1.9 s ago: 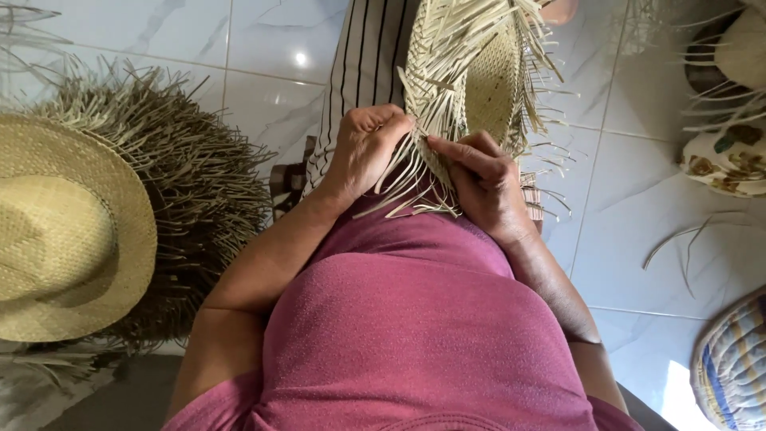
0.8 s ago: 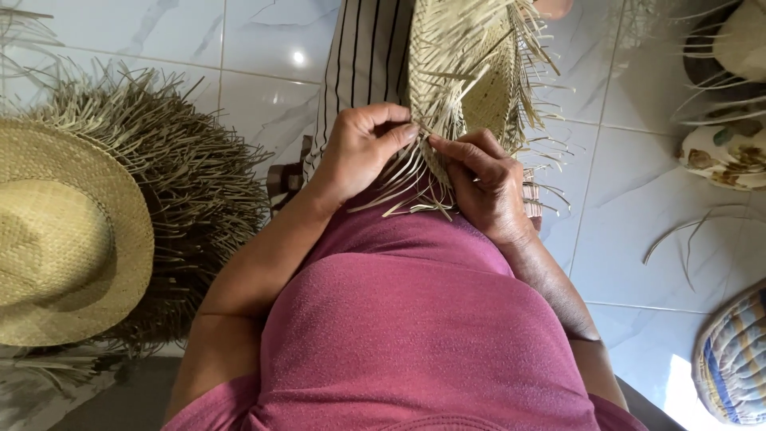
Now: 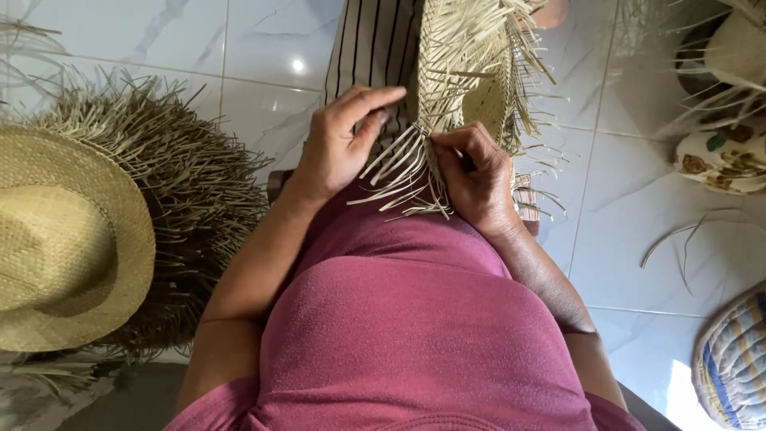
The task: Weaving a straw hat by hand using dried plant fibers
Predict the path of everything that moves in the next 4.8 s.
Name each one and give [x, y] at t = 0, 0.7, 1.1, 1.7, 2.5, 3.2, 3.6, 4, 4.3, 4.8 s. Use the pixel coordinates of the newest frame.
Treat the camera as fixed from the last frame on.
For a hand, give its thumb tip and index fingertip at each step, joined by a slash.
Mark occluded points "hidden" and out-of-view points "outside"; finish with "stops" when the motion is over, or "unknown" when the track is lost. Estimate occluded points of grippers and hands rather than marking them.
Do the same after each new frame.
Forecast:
left hand: [383, 118]/[399, 101] [410, 135]/[408, 126] [419, 131]/[415, 120] [424, 132]/[396, 115] [422, 106]/[416, 118] [410, 119]/[407, 129] [404, 106]/[403, 118] [400, 102]/[396, 115] [405, 109]/[395, 120] [410, 118]/[409, 122]
right hand: [442, 146]/[434, 138] [440, 144]/[435, 137] [437, 147]/[433, 138] [431, 148]/[424, 136] [424, 131]/[417, 120] [458, 169]/[439, 148] [459, 166]/[440, 146] [458, 167]/[440, 144] [457, 166]/[439, 143] [512, 167]/[510, 148]

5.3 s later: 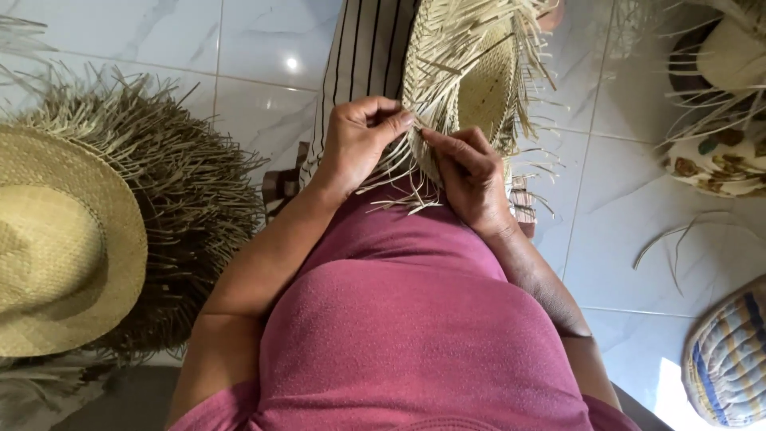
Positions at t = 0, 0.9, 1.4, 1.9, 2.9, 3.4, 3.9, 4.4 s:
left hand: [416, 113]/[412, 110] [416, 117]/[413, 113] [402, 125]/[415, 114] [404, 123]/[417, 112] [398, 127]/[411, 117] [400, 134]/[400, 129] [409, 130]/[401, 121] [407, 135]/[402, 131]
right hand: [442, 150]/[428, 133] [440, 149]/[428, 133] [443, 151]/[429, 132] [436, 142]/[427, 132] [430, 138]/[428, 131] stops

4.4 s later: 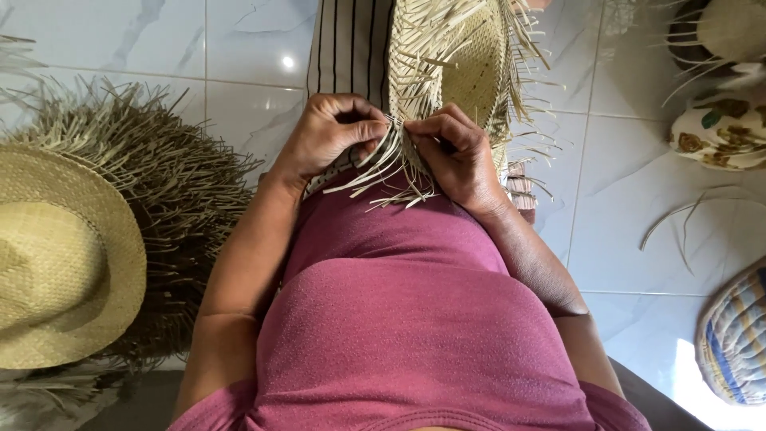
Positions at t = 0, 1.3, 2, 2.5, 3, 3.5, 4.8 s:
unfinished straw hat with loose fibers: [452, 72] [447, 70] [436, 68] [447, 71] [463, 72] [458, 67] [472, 63]
left hand: [389, 129]/[385, 125] [386, 126]/[380, 120] [374, 128]/[378, 123] [385, 123]/[386, 115] [398, 109]/[383, 85] [382, 103]/[355, 80] [393, 91]/[397, 90]
right hand: [413, 135]/[406, 126] [410, 139]/[402, 128] [404, 139]/[396, 130] [408, 134]/[400, 125] [407, 124]/[407, 116] [396, 129]/[385, 116] [405, 111]/[396, 101]

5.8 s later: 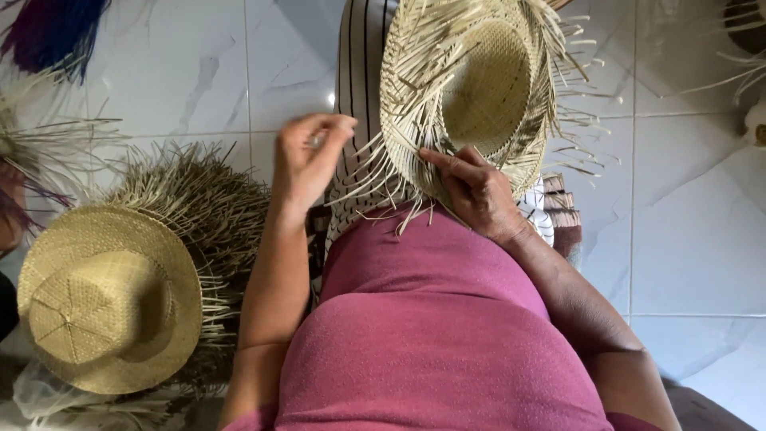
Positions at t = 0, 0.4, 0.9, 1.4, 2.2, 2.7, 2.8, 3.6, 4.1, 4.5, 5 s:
unfinished straw hat with loose fibers: [469, 91] [468, 93] [468, 92] [466, 95] [468, 95] [464, 93] [465, 93] [459, 97] stops
left hand: [348, 126]/[354, 129] [382, 126]/[378, 131] [385, 123]/[381, 140] [386, 136]/[386, 156] [398, 160]/[395, 138] [392, 140]/[390, 134] [395, 141]/[394, 133] [385, 141]/[388, 133] [394, 140]/[393, 132] [393, 144]/[391, 138] [386, 154]/[392, 141]
right hand: [448, 172]/[426, 155] [446, 173]/[425, 155] [447, 173]/[423, 156] [446, 171]/[424, 156] [446, 174]/[427, 155] [455, 169]/[438, 151] [463, 169]/[447, 152] [423, 163]/[411, 150] [421, 162]/[412, 151] [418, 164]/[409, 155] [425, 167]/[410, 160]

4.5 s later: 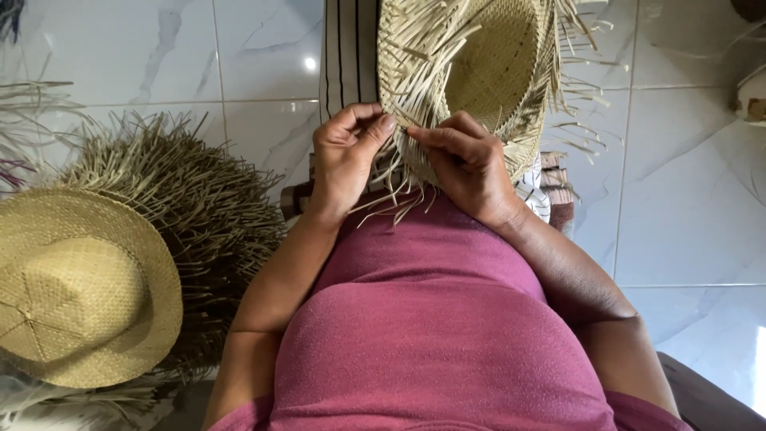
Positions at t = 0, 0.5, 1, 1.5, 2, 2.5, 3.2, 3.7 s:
left hand: [394, 120]/[391, 112] [386, 131]/[392, 116] [388, 132]/[397, 120] [387, 131]/[396, 122] [388, 135]/[396, 114] [371, 229]/[385, 222] [380, 134]/[389, 140] [377, 134]/[384, 130]
right hand: [421, 142]/[413, 133] [430, 146]/[414, 138] [432, 140]/[417, 133] [441, 137]/[414, 130] [422, 141]/[415, 137] [419, 133]/[415, 129] [415, 136]/[409, 132] [413, 135]/[407, 131]

